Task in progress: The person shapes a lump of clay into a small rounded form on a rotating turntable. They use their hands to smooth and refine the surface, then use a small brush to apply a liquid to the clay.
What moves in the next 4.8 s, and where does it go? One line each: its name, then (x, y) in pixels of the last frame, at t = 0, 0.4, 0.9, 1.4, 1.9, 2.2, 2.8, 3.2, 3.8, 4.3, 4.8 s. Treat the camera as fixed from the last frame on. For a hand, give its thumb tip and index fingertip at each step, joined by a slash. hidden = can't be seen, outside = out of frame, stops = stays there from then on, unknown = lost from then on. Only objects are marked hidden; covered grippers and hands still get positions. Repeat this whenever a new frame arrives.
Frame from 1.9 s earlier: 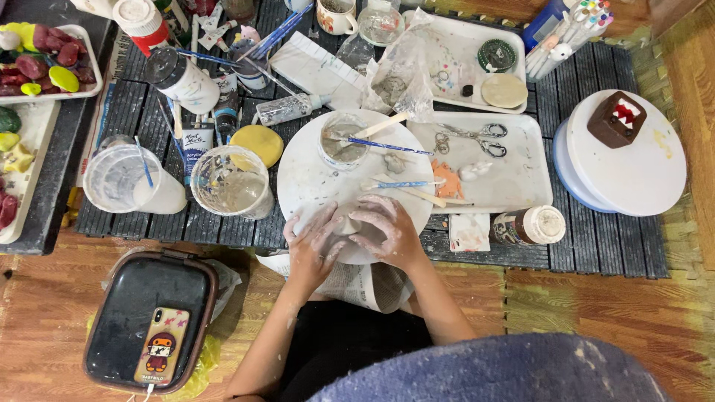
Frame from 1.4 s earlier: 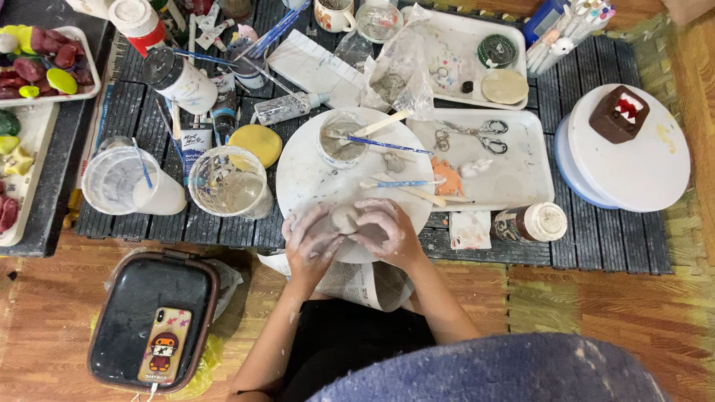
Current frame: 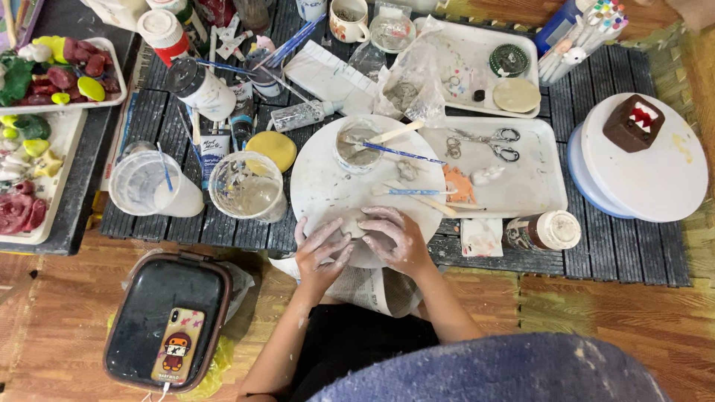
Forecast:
left hand: (351, 246)/(349, 237) (354, 251)/(349, 230) (356, 251)/(351, 225) (359, 248)/(345, 217) (356, 260)/(337, 213) (362, 264)/(346, 222) (353, 263)/(348, 235) (351, 245)/(349, 231) (350, 243)/(350, 232) (355, 239)/(350, 230) (365, 243)/(355, 231)
right hand: (367, 240)/(365, 226) (361, 240)/(359, 220) (359, 240)/(365, 207) (359, 241)/(364, 213) (360, 239)/(362, 209) (361, 237)/(359, 211) (367, 236)/(369, 223) (371, 237)/(375, 218) (370, 236)/(372, 224) (370, 239)/(370, 223) (371, 237)/(374, 216)

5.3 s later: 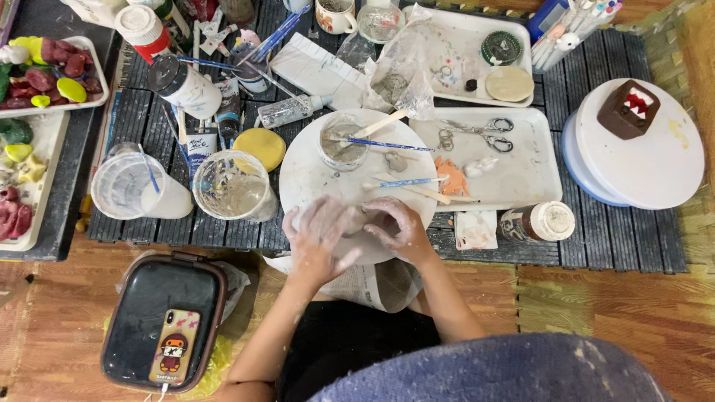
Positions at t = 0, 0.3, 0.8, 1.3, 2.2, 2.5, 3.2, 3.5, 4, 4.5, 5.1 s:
gray clay lump: (352, 220) (350, 219) (346, 217) (342, 219) (344, 220) (343, 219) (357, 224) (362, 222) (370, 228) (380, 220) (383, 223)
left hand: (365, 245)/(352, 206) (353, 192)/(344, 164) (322, 193)/(324, 179) (354, 237)/(332, 209) (354, 250)/(341, 220) (350, 250)/(341, 222) (352, 246)/(348, 231) (357, 243)/(355, 228) (368, 247)/(368, 217) (382, 244)/(379, 215) (385, 242)/(377, 218)
right hand: (367, 230)/(369, 206) (361, 233)/(370, 203) (361, 231)/(364, 208) (354, 229)/(358, 208) (366, 238)/(364, 212) (357, 241)/(351, 218) (364, 245)/(358, 216) (375, 244)/(376, 221) (373, 245)/(385, 217) (388, 235)/(393, 212) (387, 234)/(395, 216)

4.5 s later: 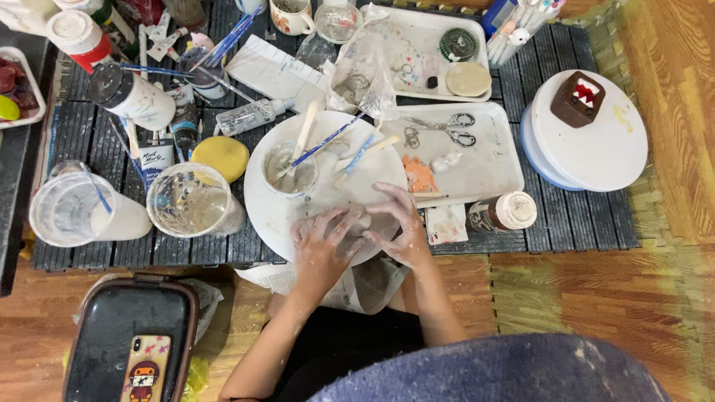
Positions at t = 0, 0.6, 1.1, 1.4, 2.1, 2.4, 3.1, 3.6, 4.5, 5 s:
gray clay lump: (357, 219) (361, 221) (358, 220) (358, 222) (351, 223) (341, 228) (336, 227) (336, 227) (328, 247) (302, 217)
white clay-stained turntable: (327, 188) (332, 185) (332, 185) (332, 185) (332, 185) (331, 188) (333, 188) (334, 195) (334, 201) (334, 201)
blue sculpting tool with yellow tip: (359, 155) (359, 155) (359, 155) (359, 155) (359, 155) (359, 155) (367, 176) (369, 178) (381, 216) (382, 215)
left hand: (361, 244)/(355, 214) (363, 241)/(354, 217) (361, 241)/(366, 218) (360, 243)/(358, 213) (352, 243)/(343, 209) (343, 245)/(329, 204) (336, 246)/(312, 191) (334, 245)/(305, 189) (334, 266)/(323, 228) (326, 223)/(296, 190)
right hand: (366, 233)/(370, 210) (365, 233)/(372, 214) (366, 227)/(375, 220) (371, 216)/(380, 217) (367, 224)/(370, 220) (360, 237)/(360, 222) (369, 164)/(373, 147) (370, 159)/(373, 150) (379, 208)/(378, 193) (382, 203)/(378, 191)

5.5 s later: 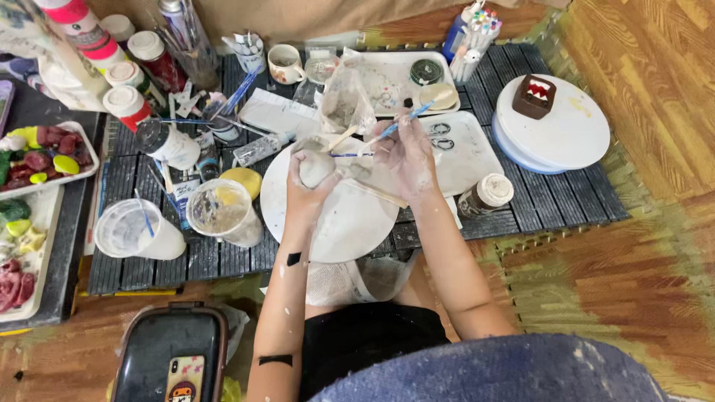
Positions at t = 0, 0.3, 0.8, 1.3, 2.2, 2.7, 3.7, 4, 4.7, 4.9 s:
gray clay lump: (315, 169) (336, 142) (314, 187) (331, 193) (338, 192) stops
paint-stained clear plastic cup: (223, 211) (223, 211) (223, 211) (223, 211) (217, 209) (164, 256) (186, 248) (187, 242) (195, 240) (193, 241)
blue sculpting tool with yellow tip: (402, 122) (419, 122) (395, 139) (332, 157) (363, 171) (238, 205) (257, 212) stops
left hand: (343, 172)/(316, 150) (363, 149)/(328, 121) (333, 196)/(312, 172) (348, 215)/(324, 183) (250, 216)/(192, 208) (209, 252)/(145, 262) (229, 240)/(166, 254) (231, 240)/(161, 251) (237, 244)/(174, 241) (234, 244)/(174, 240)
right hand: (405, 116)/(396, 113) (394, 131)/(406, 107) (380, 146)/(372, 145) (343, 165)/(340, 156) (354, 161)/(349, 152) (246, 189)/(235, 187) (240, 187)/(226, 184) (224, 180)/(226, 182) (213, 184)/(205, 182) (216, 196)/(218, 182)

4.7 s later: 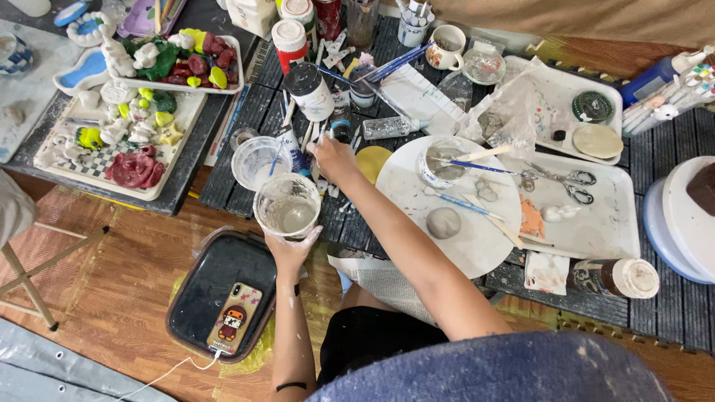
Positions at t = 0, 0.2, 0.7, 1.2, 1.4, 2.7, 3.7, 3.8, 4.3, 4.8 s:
paint-stained clear plastic cup: (288, 207) (287, 207) (293, 207) (285, 205) (283, 205) (293, 200) (300, 190) (301, 189) (307, 196) (307, 196)
blue sculpting tool with white tip: hidden hidden hidden hidden hidden (349, 148) (373, 140) (378, 148) (401, 225) (476, 270)
gray clay-coated sculpting tool: hidden (330, 132) (334, 151) (348, 124) (346, 138) hidden (352, 171) stops
left hand: (322, 226)/(271, 200) (321, 225)/(272, 200) (323, 225)/(273, 202) (316, 221)/(284, 205) (316, 226)/(290, 208) (326, 215)/(294, 205) (324, 219)/(280, 207) (322, 218)/(281, 208) (403, 253)/(405, 251) (449, 279)/(449, 265)
right hand: (318, 155)/(311, 150) (316, 167)/(322, 155) (334, 144)/(335, 134) (337, 146)/(345, 128) (340, 140)/(346, 119) (329, 172)/(339, 156) (398, 168)/(393, 148) (407, 182)/(402, 160) (411, 263)/(414, 248) (466, 270)/(462, 257)

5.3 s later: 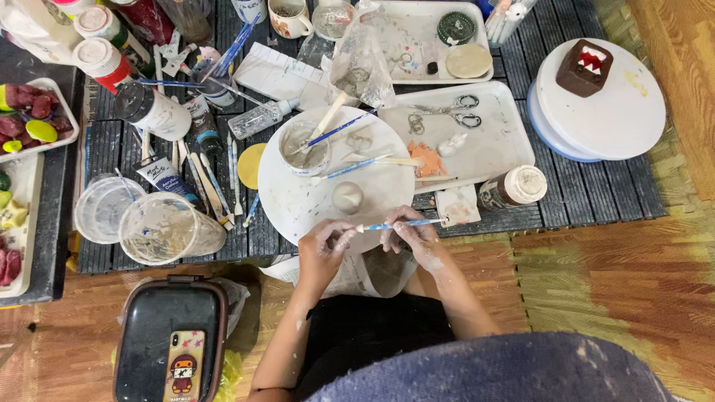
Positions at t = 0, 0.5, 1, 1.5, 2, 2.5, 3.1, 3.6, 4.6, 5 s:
gray clay lump: (347, 198) (347, 198) (347, 198) (347, 198) (350, 201) (347, 201) (336, 212) (329, 216) (326, 214) (286, 223)
blue sculpting tool with white tip: (400, 224) (402, 213) (394, 224) (385, 222) (419, 194) (416, 194) (423, 205) (408, 205) (330, 208) (330, 208)
left hand: (356, 232)/(353, 224) (349, 223)/(352, 215) (349, 227)/(345, 220) (334, 230)/(333, 223) (363, 219)/(348, 188) (358, 226)/(344, 183) (359, 224)/(339, 191) (353, 228)/(329, 198) (345, 230)/(303, 185) (306, 237)/(267, 205)
right hand: (397, 224)/(390, 225) (409, 213)/(400, 213) (398, 222)/(392, 222) (385, 216)/(379, 216) (415, 188)/(410, 189) (402, 187)/(409, 184) (395, 204)/(391, 206) (381, 223)/(382, 228) (435, 180)/(434, 174) (383, 167)/(384, 156)

